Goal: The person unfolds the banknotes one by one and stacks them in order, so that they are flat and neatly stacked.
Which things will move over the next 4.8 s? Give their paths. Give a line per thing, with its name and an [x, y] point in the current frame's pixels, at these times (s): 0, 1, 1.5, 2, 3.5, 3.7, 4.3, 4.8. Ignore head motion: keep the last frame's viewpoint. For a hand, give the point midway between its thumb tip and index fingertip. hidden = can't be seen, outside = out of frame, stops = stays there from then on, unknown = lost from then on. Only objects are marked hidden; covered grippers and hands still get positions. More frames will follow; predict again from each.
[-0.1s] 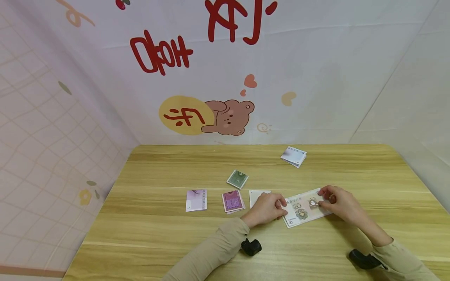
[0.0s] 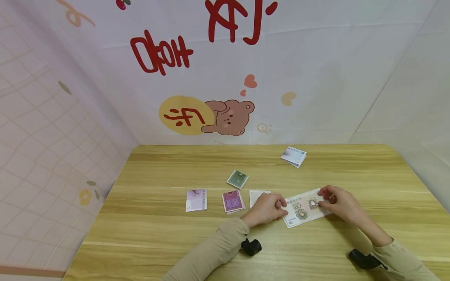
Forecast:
blue 10 banknote: [294, 156] [294, 156] [294, 156] [294, 156] [279, 160] [279, 160] stops
left hand: [288, 212] [280, 203] [270, 193] [265, 183] [270, 166] [271, 165] [275, 165] [271, 166]
right hand: [320, 201] [312, 193] [305, 185] [306, 166] [288, 163] stops

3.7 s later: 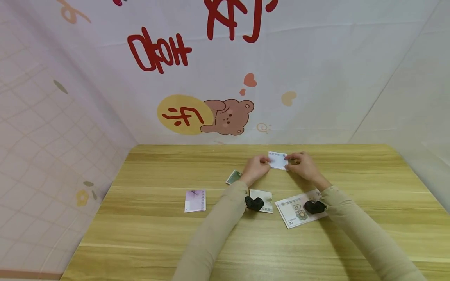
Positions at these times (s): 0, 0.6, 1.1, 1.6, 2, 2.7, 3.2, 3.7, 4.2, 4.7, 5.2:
blue 10 banknote: [278, 160] [278, 162] [276, 163] [276, 167] [277, 171] [276, 176] [275, 178] [275, 175] [276, 176] [279, 177] [281, 178]
left hand: [271, 165] [275, 165] [271, 167] [270, 172] [271, 176] [278, 171] [276, 170] [268, 167] [266, 169] [264, 171] [263, 173]
right hand: [288, 163] [287, 163] [288, 163] [289, 167] [288, 169] [281, 172] [281, 174] [289, 172] [291, 175] [299, 177] [303, 178]

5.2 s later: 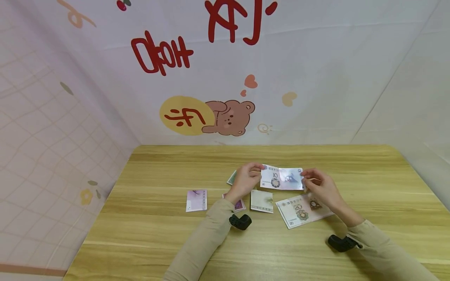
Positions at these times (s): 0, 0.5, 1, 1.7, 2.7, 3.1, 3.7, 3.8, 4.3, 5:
blue 10 banknote: [282, 178] [283, 181] [287, 183] [298, 191] [307, 205] [308, 208] stops
left hand: [264, 173] [265, 179] [269, 182] [279, 190] [287, 208] stops
right hand: [303, 178] [306, 180] [311, 181] [319, 189] [325, 198] stops

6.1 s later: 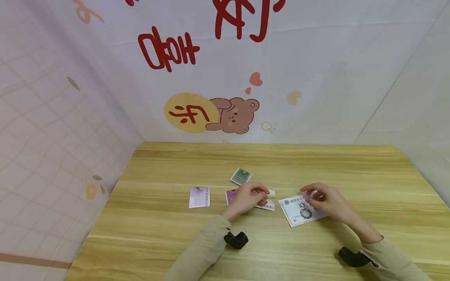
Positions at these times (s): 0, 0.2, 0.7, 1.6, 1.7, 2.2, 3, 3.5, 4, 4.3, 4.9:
lilac 5 banknote: [200, 197] [200, 197] [200, 197] [200, 197] [200, 197] [199, 198] [201, 197] [201, 198] [202, 198] [205, 198] [209, 193]
left hand: [269, 196] [261, 193] [243, 194] [209, 195] [205, 196] [199, 202] [199, 202] [199, 203] [200, 196] [196, 186] [191, 178]
right hand: [306, 198] [301, 199] [282, 200] [230, 208] [227, 208] [216, 207] [212, 204] [212, 204] [214, 199] [214, 199] [219, 194]

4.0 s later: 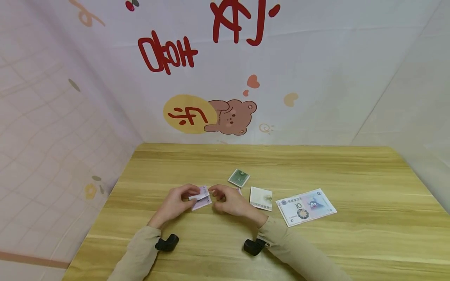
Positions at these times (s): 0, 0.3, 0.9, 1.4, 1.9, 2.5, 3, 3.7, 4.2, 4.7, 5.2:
lilac 5 banknote: [200, 197] [203, 198] [207, 192] [225, 188] [243, 187] [260, 185] [270, 181] [290, 187] [306, 195] [314, 203] [314, 205]
left hand: [198, 197] [195, 187] [190, 178] [204, 185] [220, 188] [239, 185] [248, 182] [272, 190] [290, 201] [297, 207] [298, 210]
right hand: [212, 200] [212, 199] [217, 194] [239, 185] [259, 183] [276, 180] [289, 176] [307, 182] [322, 189] [327, 197] [326, 200]

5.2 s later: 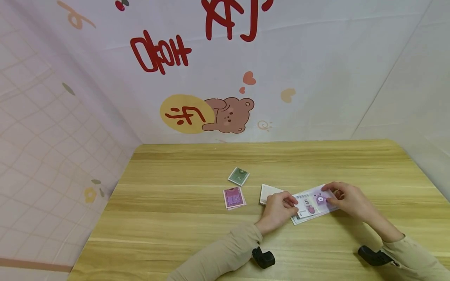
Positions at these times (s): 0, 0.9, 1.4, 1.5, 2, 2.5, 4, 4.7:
left hand: [299, 208] [297, 210] [291, 208] [288, 205] [268, 190] [249, 181] [243, 185] [258, 186]
right hand: [327, 197] [326, 198] [326, 198] [326, 199] [325, 196] [310, 191] [264, 194] [261, 191]

